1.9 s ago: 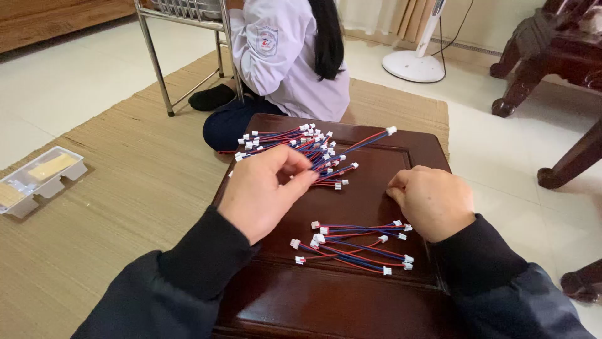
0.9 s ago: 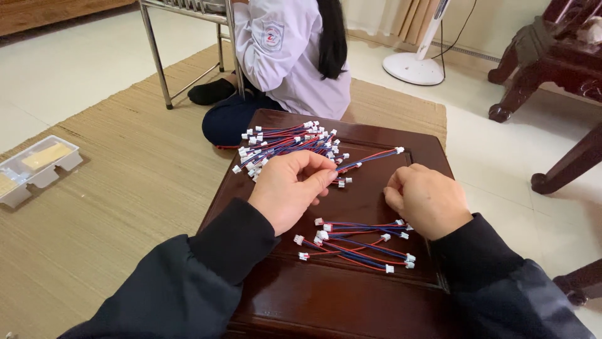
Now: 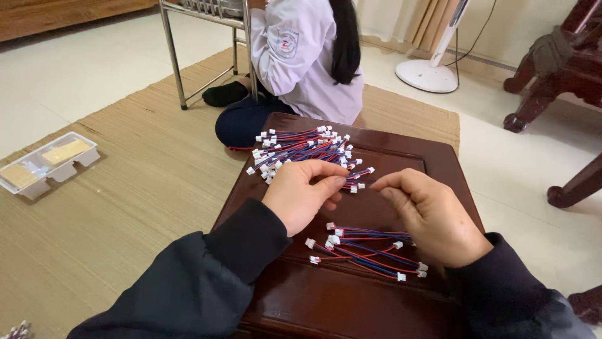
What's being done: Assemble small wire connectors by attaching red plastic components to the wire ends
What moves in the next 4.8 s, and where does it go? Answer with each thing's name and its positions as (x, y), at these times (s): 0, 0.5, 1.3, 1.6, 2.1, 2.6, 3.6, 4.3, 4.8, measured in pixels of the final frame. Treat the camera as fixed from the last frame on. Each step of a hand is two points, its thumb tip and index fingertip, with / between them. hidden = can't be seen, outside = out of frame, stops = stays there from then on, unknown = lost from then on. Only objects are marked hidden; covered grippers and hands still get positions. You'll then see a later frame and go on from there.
red and blue wire with white connectors: (363, 185) (378, 192) (394, 200) (397, 200) (395, 202) (396, 207) (391, 233) stops
left hand: (339, 182)/(345, 175) (345, 190)/(349, 175) (348, 197)/(353, 179) (349, 195)/(353, 177) (347, 198)/(352, 176) (348, 211)/(362, 183) (304, 183)/(297, 170) (310, 173)/(303, 174) (311, 151)/(315, 150)
right hand: (387, 193)/(373, 187) (363, 199)/(361, 190) (363, 206)/(361, 195) (365, 204)/(363, 197) (362, 206)/(362, 198) (363, 211)/(358, 208) (399, 188)/(401, 191) (418, 200)/(420, 195) (421, 196)/(426, 196)

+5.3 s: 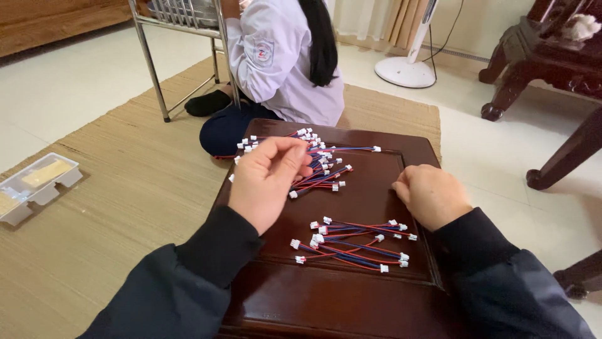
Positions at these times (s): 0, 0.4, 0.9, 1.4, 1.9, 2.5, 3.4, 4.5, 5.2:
red and blue wire with white connectors: (343, 149) (345, 173) (370, 185) (368, 194) (369, 195) (370, 196) (355, 222) stops
left hand: (299, 151)/(306, 147) (314, 175)/(320, 164) (329, 178)/(333, 170) (331, 185)/(328, 171) (332, 186)/(330, 173) (332, 188)/(331, 180) (301, 177)/(307, 171) (300, 203)/(293, 192) (287, 183)/(285, 181)
right hand: (397, 185)/(404, 188) (362, 194)/(350, 180) (347, 189)/(346, 179) (339, 198)/(340, 181) (340, 195)/(338, 185) (339, 197)/(338, 186) (369, 189)/(365, 184) (359, 176)/(359, 171) (361, 176)/(362, 173)

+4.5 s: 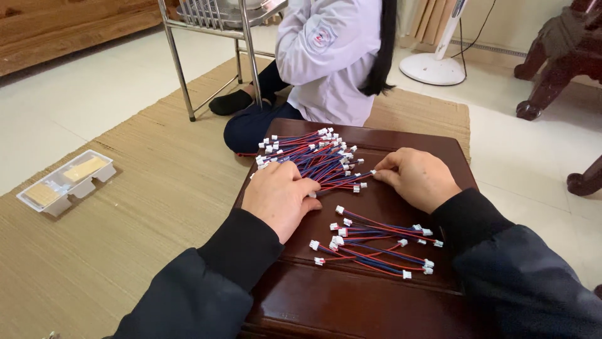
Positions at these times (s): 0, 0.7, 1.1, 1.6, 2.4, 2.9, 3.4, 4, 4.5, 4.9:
red and blue wire with white connectors: (343, 183) (347, 175) (381, 152) (382, 154) (377, 148) (359, 163) (369, 173) (375, 177) stops
left hand: (321, 203)/(314, 192) (308, 182)/(306, 181) (341, 159)/(346, 157) (342, 165)/(342, 163) (340, 165)/(342, 158) (342, 169)/(346, 160) (339, 169)/(343, 158) (341, 171)/(339, 155) (342, 175)/(344, 156) (344, 178)/(348, 155)
right hand: (381, 177)/(382, 172) (383, 176)/(384, 174) (382, 180)/(385, 178) (388, 175)/(388, 172) (384, 182)/(380, 170) (376, 173)/(369, 161) (352, 185)/(353, 171) (348, 180)/(348, 171) (346, 183)/(347, 176) (354, 183)/(351, 175)

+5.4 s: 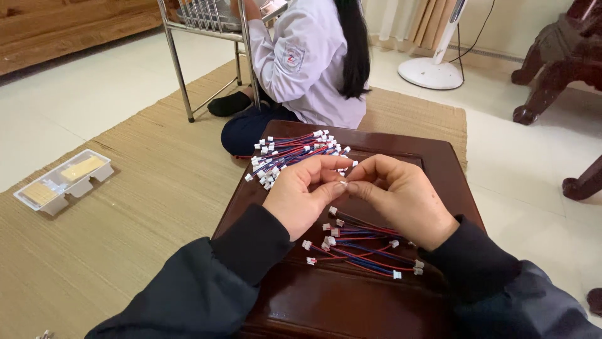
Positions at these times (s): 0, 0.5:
red and blue wire with white connectors: (376, 185) (371, 230)
left hand: (344, 188)/(349, 163) (339, 202)/(349, 193)
right hand: (347, 189)/(349, 181) (367, 203)/(362, 196)

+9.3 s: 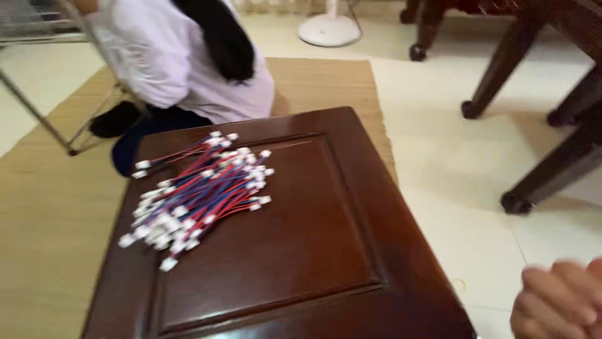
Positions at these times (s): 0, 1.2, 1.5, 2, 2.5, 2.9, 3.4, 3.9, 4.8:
red and blue wire with white connectors: (179, 154) (179, 154) (179, 154) (179, 154) (179, 154) (179, 154) (171, 168) (247, 138) (274, 180)
bunch of small red plastic clips: hidden (271, 256) (259, 252) (262, 246) (265, 240) (267, 235) (274, 237) hidden hidden
left hand: (197, 319)/(216, 299) (175, 227)/(186, 216) (155, 232)/(162, 226) (173, 238)/(167, 227) (98, 231)/(104, 211) (122, 183)/(114, 173) (133, 189)/(127, 187) (203, 182)/(204, 174) (225, 195)/(226, 186)
right hand: (590, 246)/(598, 285) (255, 231)/(263, 239) (246, 232)/(246, 233) (233, 264)/(219, 251) (254, 237)/(249, 229) (260, 221)/(256, 216) (266, 228)/(262, 224) (260, 235)/(260, 231) (262, 242)/(259, 235)

